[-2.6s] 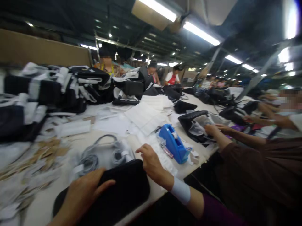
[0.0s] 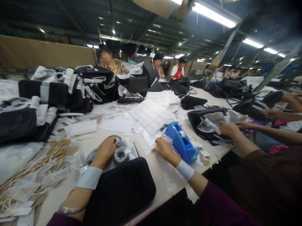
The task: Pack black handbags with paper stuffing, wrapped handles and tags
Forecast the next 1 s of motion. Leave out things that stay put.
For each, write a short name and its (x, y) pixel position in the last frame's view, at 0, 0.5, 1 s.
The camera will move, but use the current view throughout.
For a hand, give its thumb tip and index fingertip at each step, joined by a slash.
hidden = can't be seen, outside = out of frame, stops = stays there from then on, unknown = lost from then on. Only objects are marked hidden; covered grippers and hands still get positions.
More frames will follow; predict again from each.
right hand: (154, 150)/(156, 144) (155, 138)/(155, 140) (155, 138)/(154, 138)

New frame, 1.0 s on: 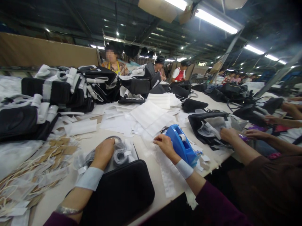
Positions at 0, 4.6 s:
translucent plastic strip: (161, 160) outside
left hand: (110, 145)/(114, 145) (99, 137)/(99, 136)

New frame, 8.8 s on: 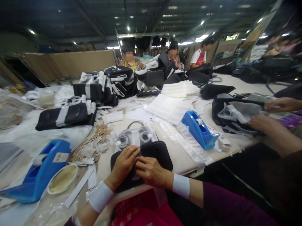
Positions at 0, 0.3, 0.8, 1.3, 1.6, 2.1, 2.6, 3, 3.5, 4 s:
translucent plastic strip: (136, 148) (135, 147) (138, 157) (138, 157) (136, 154) (138, 158) (137, 166) (138, 170) (136, 165) (137, 162)
left hand: (136, 157)/(141, 151) (135, 164)/(141, 155) (134, 163)/(140, 155) (133, 162)/(139, 152) (136, 166)/(141, 154) (139, 169)/(143, 157) (143, 176)/(144, 158) (143, 176)/(143, 156) (141, 172)/(142, 157) (134, 178)/(140, 169)
right hand: (137, 172)/(140, 174) (136, 179)/(140, 177) (139, 130)/(133, 125) (140, 129)/(133, 128) (142, 134)/(133, 134) (165, 187)/(156, 183) (151, 212)/(142, 211) (151, 221)/(139, 218) (136, 175)/(130, 181) (138, 156)/(137, 161)

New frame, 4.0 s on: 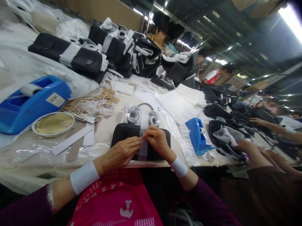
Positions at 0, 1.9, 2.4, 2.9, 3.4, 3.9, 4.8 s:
translucent plastic strip: (144, 139) hidden hidden hidden (145, 140) (144, 141) (149, 135)
right hand: (146, 135)/(144, 139) (226, 134)/(224, 133) (219, 139)/(218, 138) (215, 156)/(216, 159) (150, 130)/(152, 133) (143, 129)/(145, 130) (221, 135)/(218, 132)

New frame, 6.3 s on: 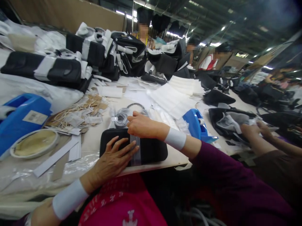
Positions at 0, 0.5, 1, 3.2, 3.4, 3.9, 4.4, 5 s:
translucent plastic strip: (135, 144) (134, 144) (129, 132) stops
brown hang tag with string: hidden hidden hidden (96, 103) (89, 97) (87, 81) (102, 78) (127, 81)
right hand: (132, 132)/(136, 135) (129, 133)/(132, 134) (130, 130)/(128, 125) (96, 100)/(92, 100) (86, 87)/(87, 87) (79, 68)/(81, 69) (99, 78)/(90, 69) (120, 70)/(122, 72)

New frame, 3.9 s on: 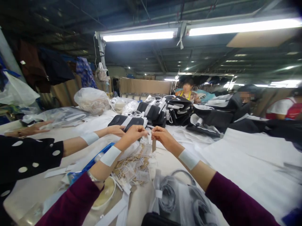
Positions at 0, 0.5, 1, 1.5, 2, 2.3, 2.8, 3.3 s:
brown hang tag with string: (154, 144) (171, 150) (196, 158) (215, 161) (208, 167) (205, 170) (199, 175) (203, 173)
left hand: (149, 133)/(146, 135) (172, 123)/(171, 129) (197, 124)/(194, 128) (189, 133)/(188, 134) (195, 187)/(193, 185) (189, 184)/(189, 180) (196, 178)/(199, 175) (198, 172)/(193, 165)
right hand: (152, 134)/(153, 134) (167, 148)/(162, 140) (189, 146)/(188, 145) (208, 145)/(204, 148) (188, 167)/(190, 169) (194, 185)/(195, 189) (203, 170)/(201, 172) (204, 171)/(203, 173)

